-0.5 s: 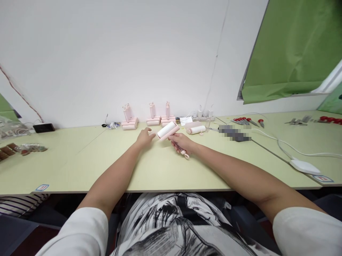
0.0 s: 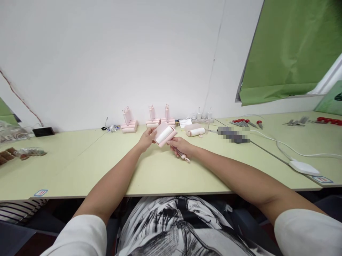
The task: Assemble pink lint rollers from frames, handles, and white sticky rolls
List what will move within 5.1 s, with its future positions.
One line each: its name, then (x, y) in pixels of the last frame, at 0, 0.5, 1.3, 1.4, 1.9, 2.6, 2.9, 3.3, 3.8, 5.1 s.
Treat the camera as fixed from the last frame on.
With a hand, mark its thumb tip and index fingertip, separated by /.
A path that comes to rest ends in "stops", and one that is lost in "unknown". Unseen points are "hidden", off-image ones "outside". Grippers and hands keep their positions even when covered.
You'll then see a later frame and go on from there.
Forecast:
pink lint roller with white sticky roll: (167, 138) (167, 139) (169, 138) (169, 138) (169, 138) (169, 139) (169, 139) (168, 140) (169, 137) (173, 132)
translucent pink roller cover: (161, 129) (161, 130) (166, 133) (166, 132) (165, 133) (165, 134) (165, 134) (165, 134) (164, 132) (171, 126)
left hand: (158, 130)/(158, 131) (157, 129)/(158, 130) (163, 135)/(164, 132) (164, 136)/(165, 132) (168, 140)/(166, 132) (168, 140)/(166, 133) (167, 140)/(165, 133) (163, 133)/(165, 134) (165, 138)/(163, 128) (163, 139)/(163, 126)
right hand: (166, 142)/(169, 145) (166, 142)/(168, 145) (167, 141)/(169, 144) (167, 141)/(169, 145) (166, 142)/(169, 145) (166, 142)/(169, 146) (167, 142)/(169, 146) (167, 142)/(168, 146) (167, 138)/(168, 143) (173, 133)/(171, 138)

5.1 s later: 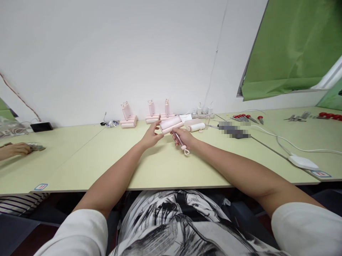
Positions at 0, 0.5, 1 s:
pink lint roller with white sticky roll: (173, 127) (168, 130) (163, 127)
translucent pink roller cover: (170, 122) (167, 127) (163, 129)
right hand: (172, 129)/(171, 133) (170, 128)/(168, 136) (167, 133)/(167, 138)

